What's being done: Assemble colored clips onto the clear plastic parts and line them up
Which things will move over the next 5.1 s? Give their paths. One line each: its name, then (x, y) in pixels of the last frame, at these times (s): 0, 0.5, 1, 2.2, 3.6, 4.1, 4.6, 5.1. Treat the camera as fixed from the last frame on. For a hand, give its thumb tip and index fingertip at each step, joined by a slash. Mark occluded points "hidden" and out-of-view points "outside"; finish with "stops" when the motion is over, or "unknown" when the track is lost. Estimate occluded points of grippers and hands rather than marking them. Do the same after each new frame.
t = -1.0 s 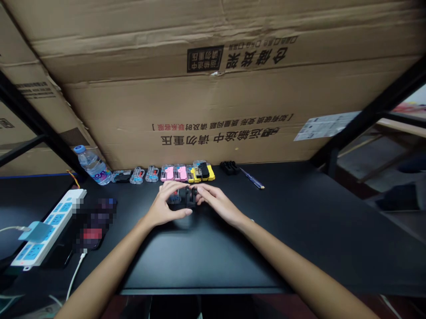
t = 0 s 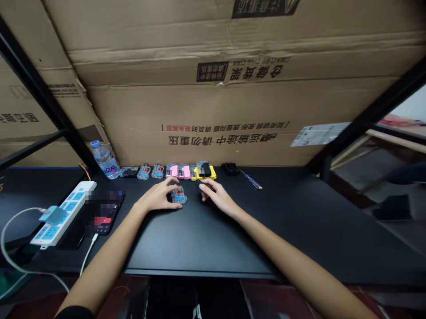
clear plastic part with red and blue insides: (178, 196) (182, 193) (189, 200) (188, 180) (183, 175) (185, 174) (185, 169) (185, 169)
black clip: (204, 189) (197, 192) (193, 200) (195, 184) (189, 178) (191, 175) (192, 171) (192, 171)
left hand: (181, 207)/(182, 192) (185, 192)/(185, 194) (190, 186)/(187, 194) (191, 188)/(187, 193) (187, 182)/(183, 196) (182, 177)/(187, 193) (185, 180)/(189, 193) (185, 180)/(188, 194)
right hand: (199, 184)/(199, 187) (194, 196)/(192, 192) (193, 193)/(193, 200) (196, 187)/(197, 195) (194, 188)/(193, 182) (196, 189)/(191, 177) (200, 182)/(194, 171) (199, 183)/(195, 169)

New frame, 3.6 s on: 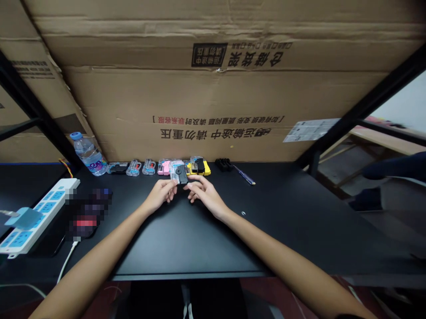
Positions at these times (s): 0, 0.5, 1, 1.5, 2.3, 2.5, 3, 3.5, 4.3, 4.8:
clear plastic part with red and blue insides: (149, 167) (149, 167) (149, 167) (149, 167) (150, 166) (152, 171) (158, 185) (157, 184) (164, 194) (166, 191)
black clip: (220, 165) (220, 165) (220, 165) (220, 165) (220, 165) (220, 165) (225, 167) (225, 166) (226, 171) (184, 182)
left hand: (180, 179)/(176, 194) (175, 173)/(180, 191) (178, 176)/(182, 190) (178, 177)/(182, 191) (153, 178)/(155, 174) (157, 179)/(154, 181) (151, 169)/(141, 149) (150, 173)/(149, 165) (165, 184)/(158, 189) (191, 201)/(185, 175)
right hand: (187, 185)/(187, 178) (189, 186)/(185, 173) (194, 178)/(188, 167) (192, 179)/(189, 165) (215, 166)/(213, 163) (227, 166)/(223, 160) (223, 170)/(219, 164) (222, 171)/(219, 167) (222, 174)/(223, 171) (186, 190)/(195, 188)

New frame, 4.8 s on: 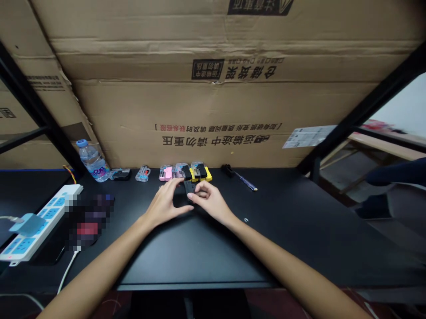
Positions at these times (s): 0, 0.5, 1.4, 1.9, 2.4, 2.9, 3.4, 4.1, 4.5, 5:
black clip: (186, 189) (181, 193) (180, 195) (180, 195) (180, 196) (182, 198) (184, 199) (186, 194) (183, 197) (182, 198)
left hand: (193, 208)/(187, 182) (184, 201)/(178, 182) (179, 204)/(182, 184) (181, 205)/(183, 185) (181, 205)/(183, 185) (183, 207)/(185, 187) (188, 210)/(189, 181) (187, 203)/(185, 196) stops
right hand: (188, 197)/(197, 195) (215, 182)/(218, 184) (207, 198)/(207, 199) (206, 202)/(208, 202) (209, 201)/(213, 200) (196, 197)/(193, 194) (190, 196)/(193, 190) (192, 198)/(193, 192) (213, 183)/(212, 185) (206, 195)/(205, 195)

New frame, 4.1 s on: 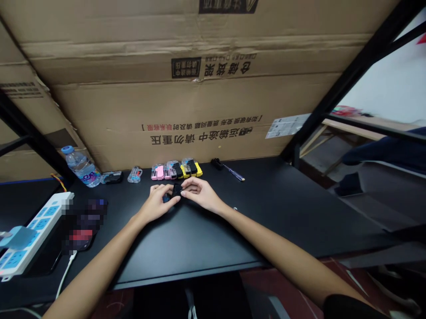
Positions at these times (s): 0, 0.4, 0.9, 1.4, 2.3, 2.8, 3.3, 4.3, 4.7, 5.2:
right hand: (183, 193)/(184, 187) (202, 177)/(202, 178) (197, 188)/(197, 188) (192, 192)/(192, 192) (182, 199)/(180, 196) (182, 194)/(180, 194) (184, 194)/(180, 192) (205, 176)/(199, 177) (202, 185)/(193, 185) (199, 185)/(192, 186)

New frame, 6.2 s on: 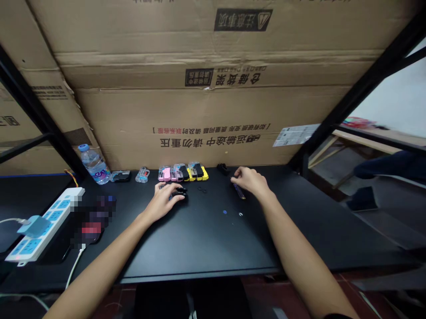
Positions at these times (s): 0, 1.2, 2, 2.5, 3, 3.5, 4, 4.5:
black clip: (180, 191) (186, 191) (195, 185) (201, 183) (200, 181) (203, 180) stops
left hand: (183, 196)/(183, 190) (180, 193)/(183, 186) (160, 176)/(145, 154) (167, 183)/(158, 160) stops
right hand: (233, 178)/(235, 177) (190, 197)/(188, 191) (197, 190)/(196, 185) (201, 187)/(200, 182) (202, 186)/(201, 182) (204, 184)/(205, 181) stops

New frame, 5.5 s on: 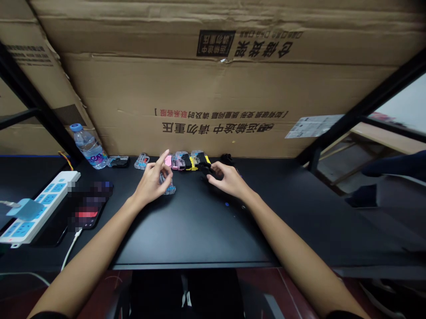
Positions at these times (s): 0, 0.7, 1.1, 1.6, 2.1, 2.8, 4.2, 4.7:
clear plastic part with red and blue insides: (168, 186) (168, 186) (168, 186) (168, 186) (168, 186) (166, 185) (179, 187) (180, 185)
black clip: (207, 171) (207, 170) (205, 172) (205, 173) (205, 172) (222, 173) (220, 167) (195, 189)
left hand: (170, 174)/(168, 148) (169, 177)/(169, 150) (169, 176)/(168, 149) (169, 177)/(169, 150) (170, 174)/(163, 146) (171, 179)/(168, 159) (181, 200)/(185, 178) (182, 192)/(187, 175)
right hand: (208, 176)/(211, 173) (207, 175)/(211, 172) (206, 176)/(209, 174) (206, 177)/(208, 175) (206, 176)/(208, 175) (224, 178)/(226, 176) (212, 170)/(214, 170) (190, 195)/(188, 188)

